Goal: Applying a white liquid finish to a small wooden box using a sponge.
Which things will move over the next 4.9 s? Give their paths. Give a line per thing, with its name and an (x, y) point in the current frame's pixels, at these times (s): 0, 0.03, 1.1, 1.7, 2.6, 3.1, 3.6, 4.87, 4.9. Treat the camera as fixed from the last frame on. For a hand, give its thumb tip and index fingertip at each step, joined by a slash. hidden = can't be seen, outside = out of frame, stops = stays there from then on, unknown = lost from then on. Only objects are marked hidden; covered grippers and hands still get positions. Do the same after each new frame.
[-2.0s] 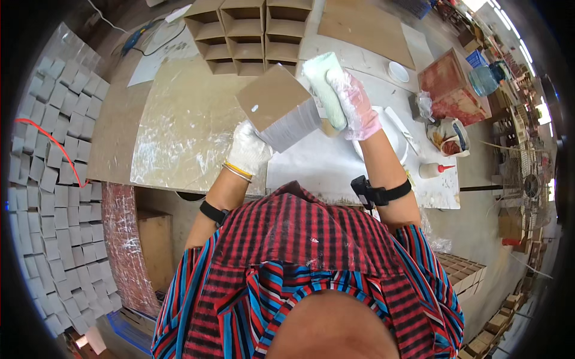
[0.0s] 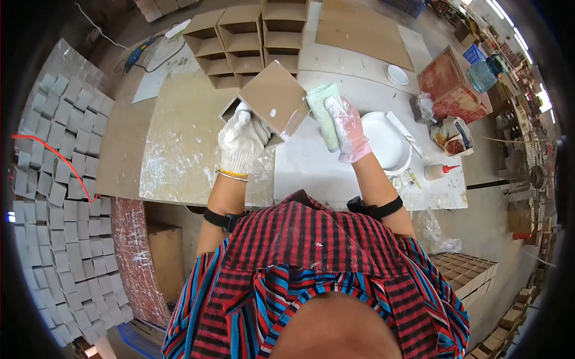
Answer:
small wooden box: (270, 101) (271, 100) (263, 103) (267, 104) (277, 127) (278, 134) (281, 136) (284, 136) (284, 143)
rolled green sponge cloth: (325, 115) (326, 115) (319, 107) (289, 131) (316, 105) (310, 112) (334, 111) (296, 143) (294, 130)
left hand: (233, 107)/(257, 92) (236, 105)/(258, 92) (238, 103)/(258, 87) (242, 103)/(258, 89) (250, 107)/(274, 103) (252, 116)/(272, 111) (245, 116)/(275, 112) (268, 120)/(286, 119) (266, 119)/(285, 120)
right hand: (328, 100)/(320, 98) (327, 101)/(321, 99) (313, 107)/(323, 93) (291, 141)/(299, 116) (315, 113)/(322, 93) (314, 122)/(314, 91) (328, 118)/(327, 83) (295, 143)/(288, 117) (294, 146)/(285, 120)

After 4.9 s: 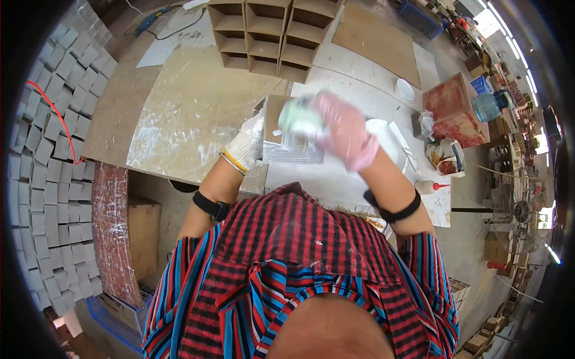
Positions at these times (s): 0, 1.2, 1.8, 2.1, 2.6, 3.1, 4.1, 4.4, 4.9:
small wooden box: (286, 132) (279, 151) (277, 154) (282, 151) (282, 151) (282, 151) (282, 151) (282, 154) (280, 140)
rolled green sponge cloth: (302, 119) (370, 146) (365, 139) (366, 140) (354, 136) (342, 139) (362, 157) (341, 166) (353, 171)
left hand: (272, 104)/(290, 109) (281, 161)/(278, 156) (302, 161)/(300, 152) (298, 169)/(297, 160) (319, 139)/(313, 126) (329, 134)/(326, 126) (236, 152)/(242, 148) (270, 174)/(273, 171) (280, 138)/(274, 126)
right hand: (299, 135)/(294, 107) (407, 145)/(358, 106) (406, 138)/(353, 95) (406, 138)/(354, 97) (395, 128)/(340, 89) (369, 121)/(333, 102) (383, 141)/(358, 132) (350, 152)/(334, 148) (365, 156)/(346, 153)

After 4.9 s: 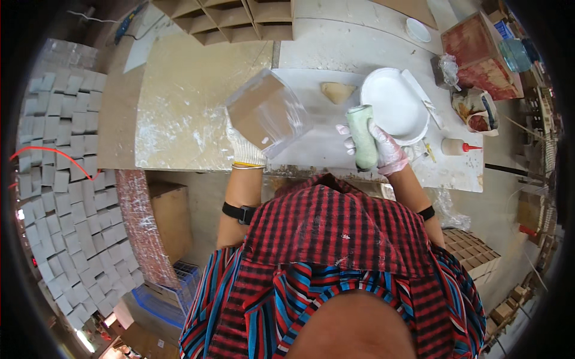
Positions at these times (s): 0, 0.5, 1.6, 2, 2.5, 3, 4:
small wooden box: (268, 113) (221, 89) hidden hidden (206, 77) (240, 61) (273, 84)
rolled green sponge cloth: (362, 137) (363, 128) (213, 0) (269, 97) (304, 100) (360, 86) (397, 111)
left hand: (270, 110)/(261, 97) (214, 94)/(199, 71) unknown
right hand: (374, 118)/(352, 115) (379, 109)/(350, 106) (239, 19)/outside (313, 115)/(234, 67) (335, 121)/(276, 61) (385, 65)/(348, 56) (398, 113)/(408, 106)

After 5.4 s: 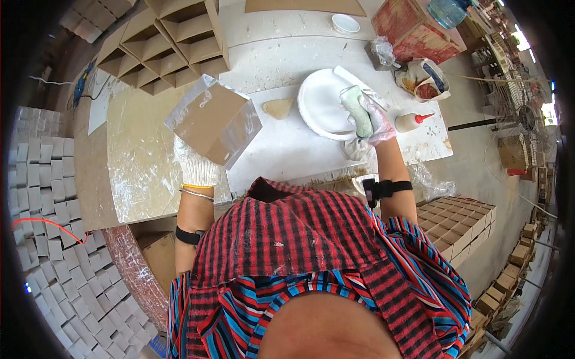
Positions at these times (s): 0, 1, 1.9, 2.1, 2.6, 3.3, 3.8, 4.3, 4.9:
small wooden box: (214, 120) (208, 102) (229, 111) (218, 115) (248, 111) (240, 125) (240, 126) (244, 119) (220, 118)
rolled green sponge cloth: (357, 110) (248, 107) (249, 75) (248, 131) (221, 83) (198, 77) (216, 53) (211, 80) (222, 104)
left hand: (185, 122)/(199, 104) (180, 105)/(200, 86) (181, 100)/(220, 90) (181, 103)/(218, 93) (200, 92)/(232, 93) (199, 109)/(223, 104) (198, 106)/(226, 104) (196, 99)/(225, 96) (174, 96)/(207, 86)
right hand: (364, 95)/(351, 93) (253, 115)/(253, 79) (253, 92)/(244, 57) (259, 136)/(232, 112) (233, 99)/(214, 60) (210, 97)/(196, 68) (218, 68)/(217, 34) (218, 92)/(206, 59) (230, 111)/(213, 81)

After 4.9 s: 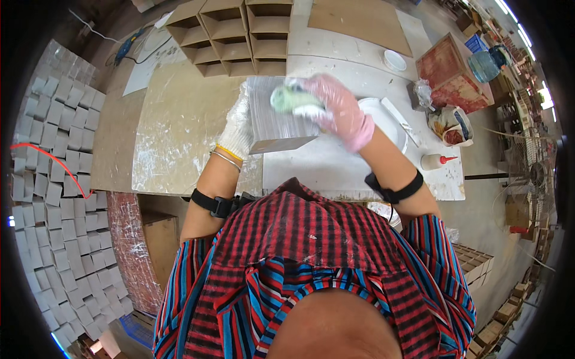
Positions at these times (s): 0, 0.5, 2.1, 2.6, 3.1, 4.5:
small wooden box: (279, 115) (278, 107) (284, 111) (284, 122) (283, 126) (276, 114)
rolled green sponge cloth: (296, 101) (333, 95) (271, 132) (271, 97) (282, 70) (301, 93)
left hand: (242, 80)/(272, 82) (249, 86)/(270, 83) (285, 115)/(295, 112) (271, 108)/(285, 103) (261, 111)/(274, 109) (265, 98)/(278, 95)
right hand: (299, 109)/(295, 77) (344, 81)/(327, 75) (276, 126)/(261, 95) (274, 104)/(272, 71) (282, 87)/(284, 59) (300, 116)/(293, 87)

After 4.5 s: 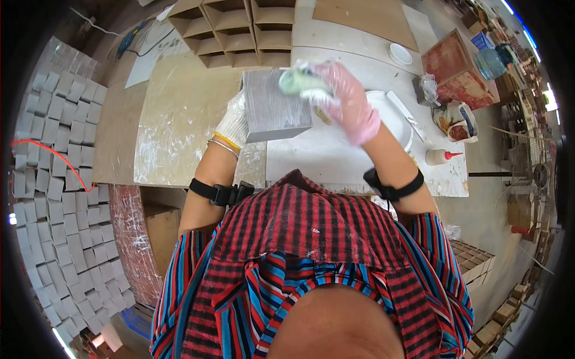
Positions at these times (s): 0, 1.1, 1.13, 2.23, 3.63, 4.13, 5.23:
small wooden box: (276, 106) (271, 100) (270, 101) (292, 114) (292, 123) (288, 104) (300, 114)
rolled green sponge cloth: (303, 83) (314, 139) (312, 134) (304, 54) (313, 52) (326, 76) (297, 63)
left hand: (265, 90)/(278, 86) (246, 78)/(262, 78) (246, 77)/(261, 78) (270, 96)/(282, 96) (261, 101)/(278, 101) (261, 98)/(278, 89) (277, 96)/(289, 95)
right hand: (301, 108)/(294, 78) (316, 144)/(307, 112) (315, 149)/(305, 116) (304, 74)/(306, 47) (310, 56)/(317, 37) (337, 61)/(317, 60) (299, 74)/(299, 48)

